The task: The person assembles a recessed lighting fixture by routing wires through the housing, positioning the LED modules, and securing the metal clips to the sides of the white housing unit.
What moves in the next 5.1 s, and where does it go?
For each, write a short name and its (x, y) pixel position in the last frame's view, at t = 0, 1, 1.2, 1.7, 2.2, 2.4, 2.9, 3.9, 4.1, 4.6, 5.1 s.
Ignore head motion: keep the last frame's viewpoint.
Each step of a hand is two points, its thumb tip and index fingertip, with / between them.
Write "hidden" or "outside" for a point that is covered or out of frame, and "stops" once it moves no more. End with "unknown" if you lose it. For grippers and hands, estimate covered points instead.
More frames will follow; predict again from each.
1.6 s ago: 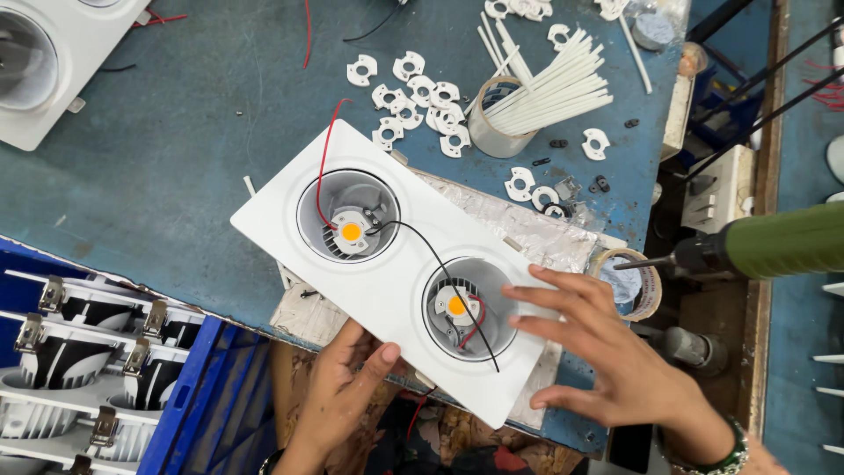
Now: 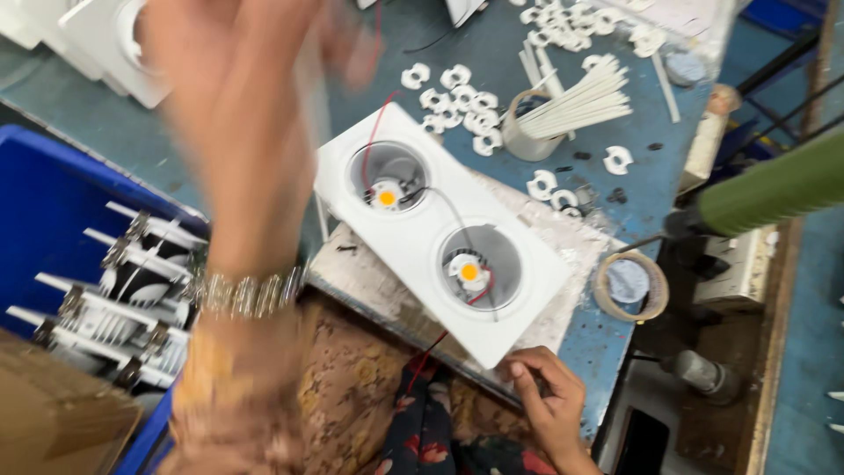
thin white wire sleeve: (314, 106) (281, 419) (289, 410) (294, 412) (299, 412) (301, 413) (298, 415) (340, 439) (345, 436) (376, 412) (357, 407)
left hand: (250, 100)/(246, 86) (314, 407)/(322, 394) (318, 405)/(326, 392) (323, 405)/(331, 392) (327, 407)/(334, 393) (327, 407)/(334, 394) (329, 412)/(336, 400) (363, 427)/(366, 412) (368, 427)/(371, 408) (398, 405)/(399, 392) (400, 391)/(400, 384)
right hand: (517, 364)/(511, 367) (417, 359)/(400, 362) (416, 360)/(399, 362) (417, 362)/(400, 364) (419, 363)/(401, 365) (419, 363)/(402, 365) (418, 364)/(403, 366) (407, 377)/(401, 365) (405, 380)/(400, 371) (421, 392)/(412, 379) (563, 365)/(554, 336)

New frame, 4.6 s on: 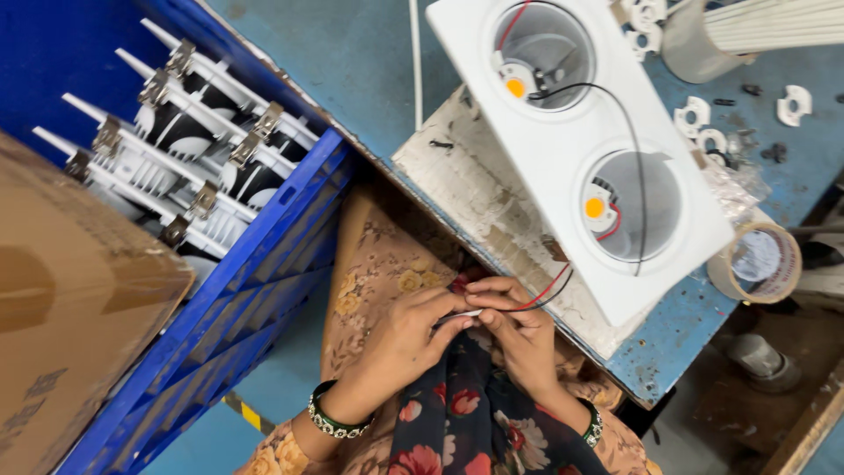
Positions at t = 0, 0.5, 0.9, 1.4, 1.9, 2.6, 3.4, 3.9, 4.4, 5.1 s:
white twin LED light fixture with wires: (584, 132) (584, 132) (565, 133) (549, 142) (552, 142) (553, 143) (552, 142) (560, 137) (559, 138) (542, 150)
thin white wire sleeve: (440, 325) (417, 316) (452, 337) (438, 327) (451, 338) hidden hidden hidden (480, 324) hidden
left hand: (466, 322)/(467, 310) (467, 309)/(465, 301) (493, 327)/(489, 319) (475, 321)/(474, 312) (478, 337)/(515, 316) (483, 330)/(496, 300) (465, 334)/(503, 288) (479, 324)/(503, 279) (524, 274)/(527, 251) (506, 289)/(513, 274)
right hand: (483, 314)/(473, 299) (656, 318)/(643, 285) (675, 222)/(655, 184) (649, 237)/(678, 187) (653, 237)/(676, 189) (651, 238)/(674, 192) (650, 235)/(669, 186) (653, 233)/(673, 186) (648, 236)/(670, 185) (640, 242)/(660, 199)

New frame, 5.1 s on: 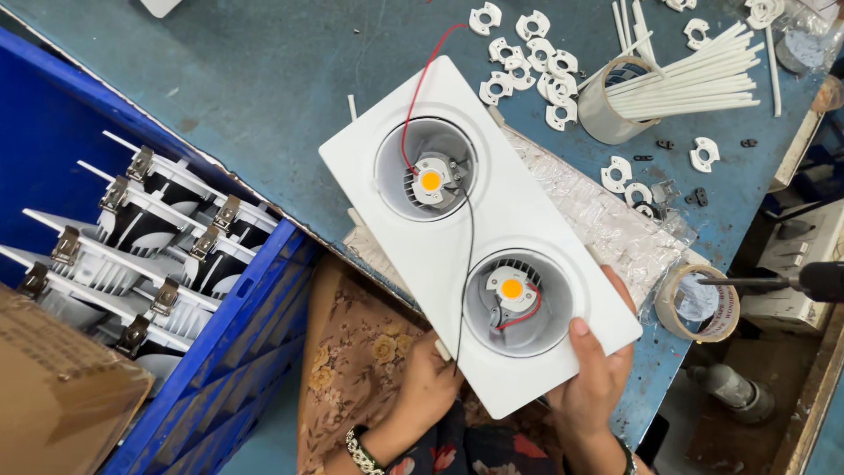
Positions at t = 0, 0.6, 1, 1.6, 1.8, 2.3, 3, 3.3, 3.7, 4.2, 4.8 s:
white twin LED light fixture with wires: (476, 235) (470, 239) (482, 222) (473, 231) (460, 237) (463, 229) (463, 230) (457, 231) stops
left hand: (470, 356)/(476, 339) (466, 350)/(456, 330) (472, 336)/(478, 327) (463, 348)/(469, 336) (463, 350)/(464, 335) (459, 334)/(429, 311) (439, 336)/(422, 324) (438, 353)/(436, 327) (439, 354)/(443, 339) (434, 350)/(441, 335) (434, 348)/(452, 341)
right hand: (579, 321)/(601, 268) (572, 325)/(600, 273) (575, 325)/(605, 277) (572, 327)/(601, 276) (569, 327)/(596, 274) (564, 326)/(588, 275) (541, 345)/(571, 284) (538, 347)/(569, 286) (540, 347)/(567, 285) (541, 352)/(564, 291) (536, 352)/(560, 291)

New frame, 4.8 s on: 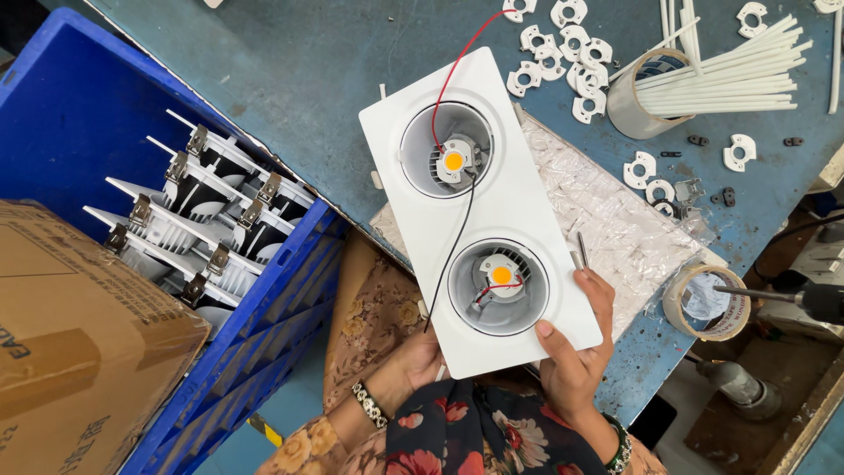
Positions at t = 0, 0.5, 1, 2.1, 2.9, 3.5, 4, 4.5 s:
right hand: (545, 327)/(572, 273) (546, 326)/(573, 272) (553, 323)/(582, 269) (546, 328)/(577, 273) (539, 323)/(572, 272) (549, 319)/(576, 266) (554, 314)/(582, 259) (552, 312)/(574, 258)

